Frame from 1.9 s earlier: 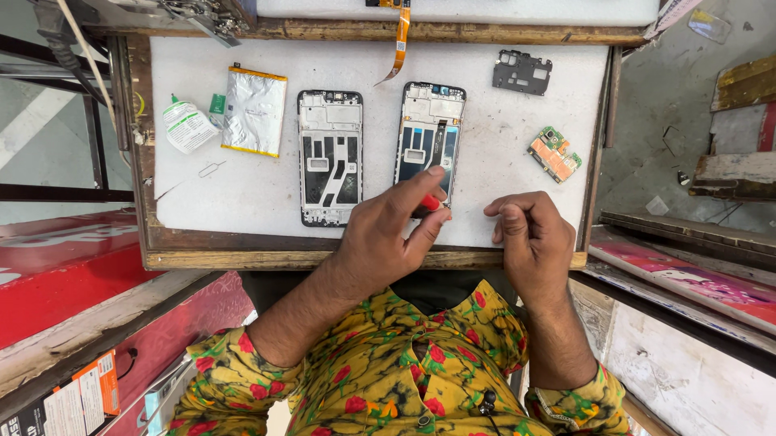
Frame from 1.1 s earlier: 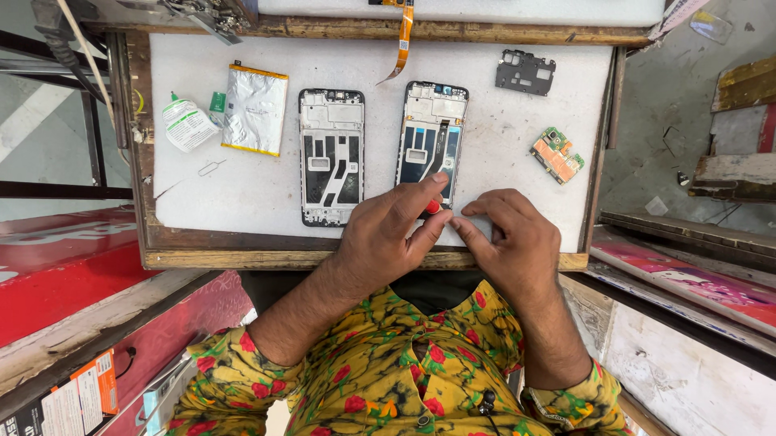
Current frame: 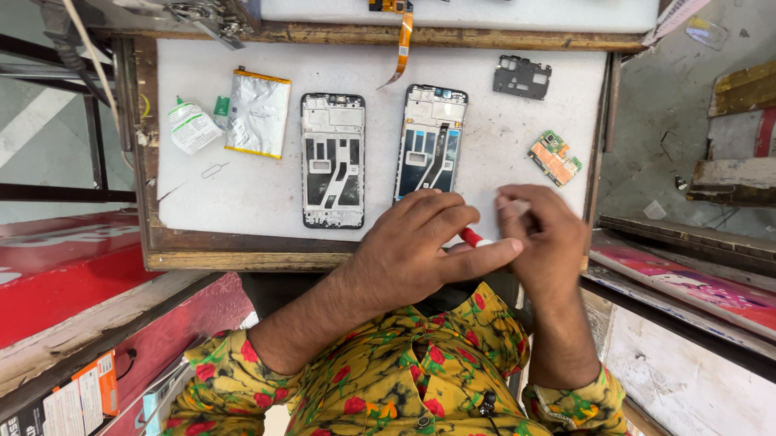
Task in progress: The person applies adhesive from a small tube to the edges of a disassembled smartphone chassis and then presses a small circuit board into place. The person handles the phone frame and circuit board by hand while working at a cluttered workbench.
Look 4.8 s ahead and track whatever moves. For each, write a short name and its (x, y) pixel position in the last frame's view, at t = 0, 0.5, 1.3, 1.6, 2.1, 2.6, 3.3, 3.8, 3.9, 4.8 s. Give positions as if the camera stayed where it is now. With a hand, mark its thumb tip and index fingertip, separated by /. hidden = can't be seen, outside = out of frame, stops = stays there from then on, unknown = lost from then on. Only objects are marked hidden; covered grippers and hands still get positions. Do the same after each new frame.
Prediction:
red precision screwdriver: (469, 236) (467, 224) (449, 220) (464, 222) (469, 231) (447, 216) (467, 221) (470, 221) (467, 222) (441, 229)
left hand: (468, 253)/(513, 246) (467, 240)/(513, 229) (462, 228)/(515, 220) (460, 237)/(518, 229) (468, 255)/(520, 247) (461, 230)/(511, 224) (461, 237)/(510, 232) (464, 252)/(500, 238) (468, 248)/(511, 239) (420, 237)/(422, 191)
right hand: (502, 200)/(508, 189) (512, 166)/(524, 165) (506, 175)/(522, 171) (504, 176)/(518, 171) (468, 222)/(472, 199) (463, 208)/(459, 185) (462, 210)/(461, 187) (467, 211)/(466, 193) (463, 214)/(463, 192) (492, 192)/(483, 166)

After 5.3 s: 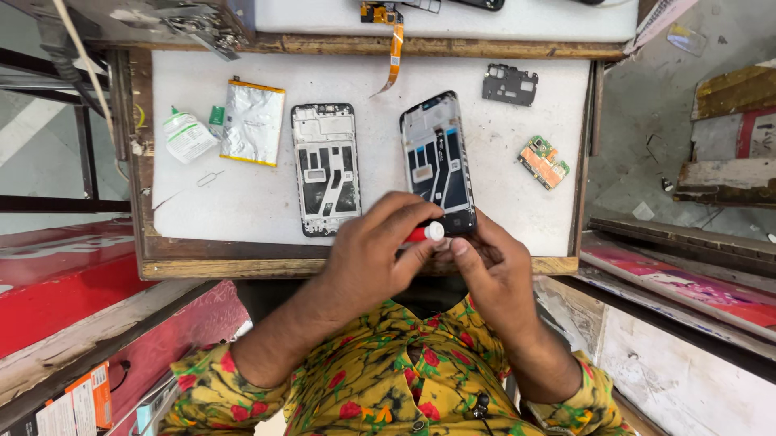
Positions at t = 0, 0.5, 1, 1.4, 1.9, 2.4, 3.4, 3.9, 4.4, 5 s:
red precision screwdriver: (420, 234) (423, 248) (402, 261) (408, 269) (408, 271) (408, 270) (410, 272) (409, 267) (408, 264) (424, 260)
phone chassis with blue tabs and black flex cable: (438, 163) (424, 171) (428, 172) (429, 172) (427, 174) (428, 173) (428, 172) (430, 171) (424, 172) (418, 174)
left hand: (432, 247)/(434, 210) (433, 250)/(440, 214) (421, 269)/(418, 245) (419, 277)/(417, 255) (418, 280)/(415, 257) (418, 279)/(415, 257) (417, 280)/(415, 260) (419, 276)/(407, 254) (415, 264)/(421, 258) (413, 265)/(420, 287)
right hand: (456, 241)/(445, 214) (460, 228)/(464, 201) (465, 225)/(469, 202) (464, 223)/(471, 203) (461, 224)/(468, 204) (461, 224)/(470, 203) (462, 223)/(470, 203) (462, 221)/(472, 202) (446, 227)/(456, 198) (439, 230)/(448, 207)

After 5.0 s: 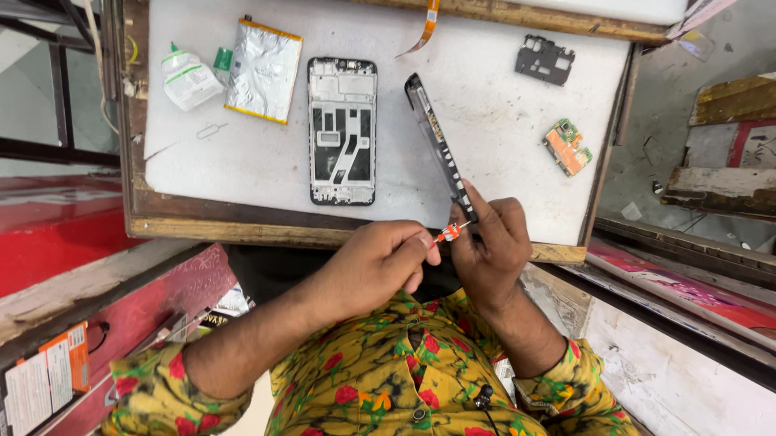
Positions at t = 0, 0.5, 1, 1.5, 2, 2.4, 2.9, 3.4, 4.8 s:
red precision screwdriver: (440, 237) (439, 232) (448, 230) (440, 233) (440, 236) (450, 229) (460, 222) (333, 236) (348, 200)
phone chassis with blue tabs and black flex cable: (440, 147) (443, 146) (444, 147) (441, 151) (437, 150) (443, 148) (447, 146) (435, 132) (414, 128)
left hand: (430, 241)/(433, 265) (441, 242)/(432, 229) (442, 248)/(419, 248) (437, 237)/(427, 261) (427, 243)/(429, 271) (446, 245)/(437, 233) (437, 249)/(436, 236) (341, 245)/(341, 220) (363, 215)/(322, 151)
right hand: (455, 208)/(470, 183) (458, 209)/(474, 181) (459, 208)/(474, 181) (458, 210)/(468, 182) (453, 209)/(465, 183) (458, 207)/(472, 180) (463, 206)/(478, 178) (454, 196)/(462, 170) (486, 175)/(493, 171)

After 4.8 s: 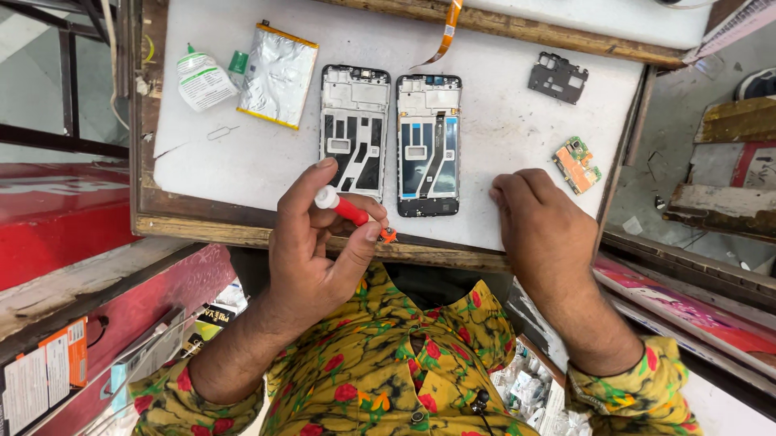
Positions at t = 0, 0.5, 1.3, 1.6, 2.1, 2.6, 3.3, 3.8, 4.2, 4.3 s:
red precision screwdriver: (358, 216) (351, 211) (361, 209) (354, 209) (375, 212) (412, 226) (437, 240) (396, 220) (428, 220) (435, 221)
left hand: (372, 230)/(334, 167) (366, 224)/(328, 164) (373, 221)/(336, 160) (368, 221)/(330, 161) (392, 224)/(352, 161) (429, 237)/(402, 191) (445, 249)/(429, 225) (413, 230)/(389, 203) (440, 230)/(425, 204) (444, 228)/(431, 204)
right hand: (493, 191)/(500, 188) (503, 187)/(513, 190) (492, 190)/(499, 187) (523, 179)/(530, 175) (439, 231)/(445, 225) (443, 236)/(451, 230) (441, 233)/(450, 225) (499, 218)/(492, 222) (553, 215)/(523, 230) (556, 213)/(529, 224)

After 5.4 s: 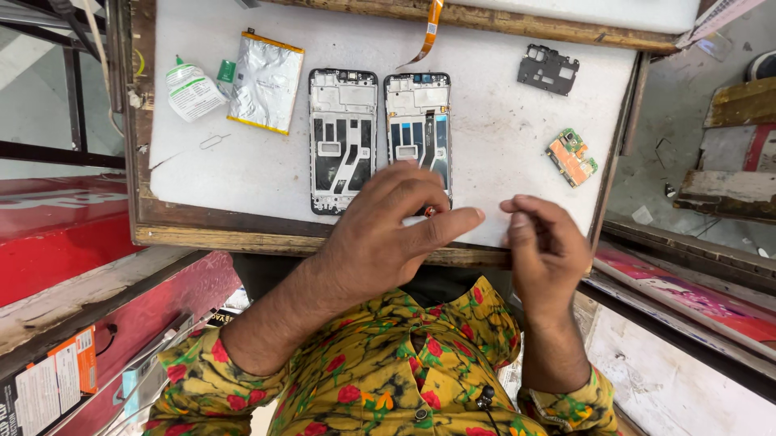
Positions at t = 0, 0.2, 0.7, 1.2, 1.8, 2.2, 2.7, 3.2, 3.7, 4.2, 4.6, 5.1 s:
red precision screwdriver: (428, 211) (437, 213) (456, 228) (456, 228) (455, 224) (450, 225) (446, 220) (442, 214) (378, 200) (358, 203) (357, 204) (351, 206)
small green and copper circuit board: (571, 157) (571, 157) (571, 157) (571, 157) (571, 157) (571, 157) (571, 157) (571, 157) (571, 157) (568, 168) (556, 144) (564, 154)
left hand: (434, 229)/(481, 212) (450, 234)/(490, 211) (457, 243)/(492, 235) (463, 249)/(491, 241) (456, 241)/(494, 234) (435, 237)/(488, 230) (444, 239)/(486, 224) (452, 239)/(475, 216) (393, 208)/(371, 176) (376, 209)/(348, 181) (374, 211)/(345, 181) (371, 213)/(341, 183)
right hand: (520, 215)/(521, 200) (489, 232)/(498, 207) (462, 234)/(510, 212) (464, 236)/(499, 205) (463, 234)/(498, 185) (468, 230)/(482, 182) (463, 224)/(485, 184) (453, 242)/(502, 166) (435, 219)/(445, 194) (542, 159)/(552, 148) (542, 142)/(549, 137) (562, 137)/(561, 139)

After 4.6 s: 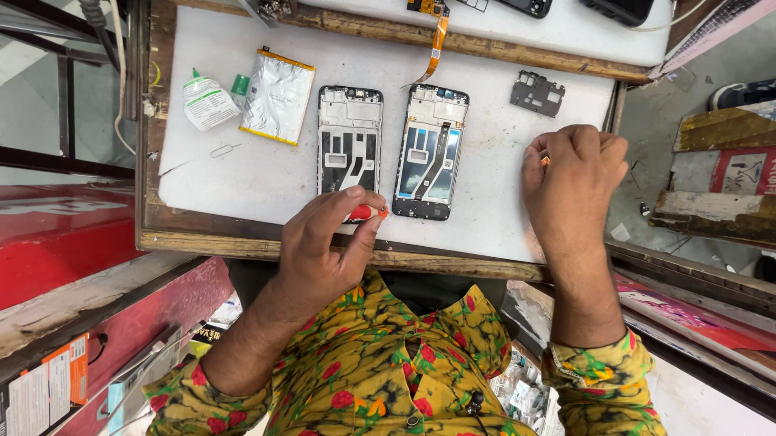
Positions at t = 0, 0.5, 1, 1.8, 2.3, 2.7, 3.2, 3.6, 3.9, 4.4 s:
red precision screwdriver: (365, 212) (359, 214) (385, 228) (384, 219) (384, 214) (391, 217) (385, 217) stops
small green and copper circuit board: (544, 160) (552, 169) (561, 178) stops
left hand: (379, 220)/(357, 190) (376, 221)/(353, 192) (401, 239)/(372, 204) (438, 247)/(436, 236) (399, 221)/(364, 179) (410, 229)/(372, 178) (435, 254)/(429, 243) (398, 220)/(372, 196) stops
right hand: (531, 157)/(538, 153) (549, 153)/(549, 155) (435, 228)/(445, 226) (434, 230)/(442, 225) (424, 238)/(442, 212) (430, 236)/(437, 228) (430, 238)/(437, 230) (474, 215)/(466, 208) (488, 216)/(470, 220) (486, 216)/(468, 219)

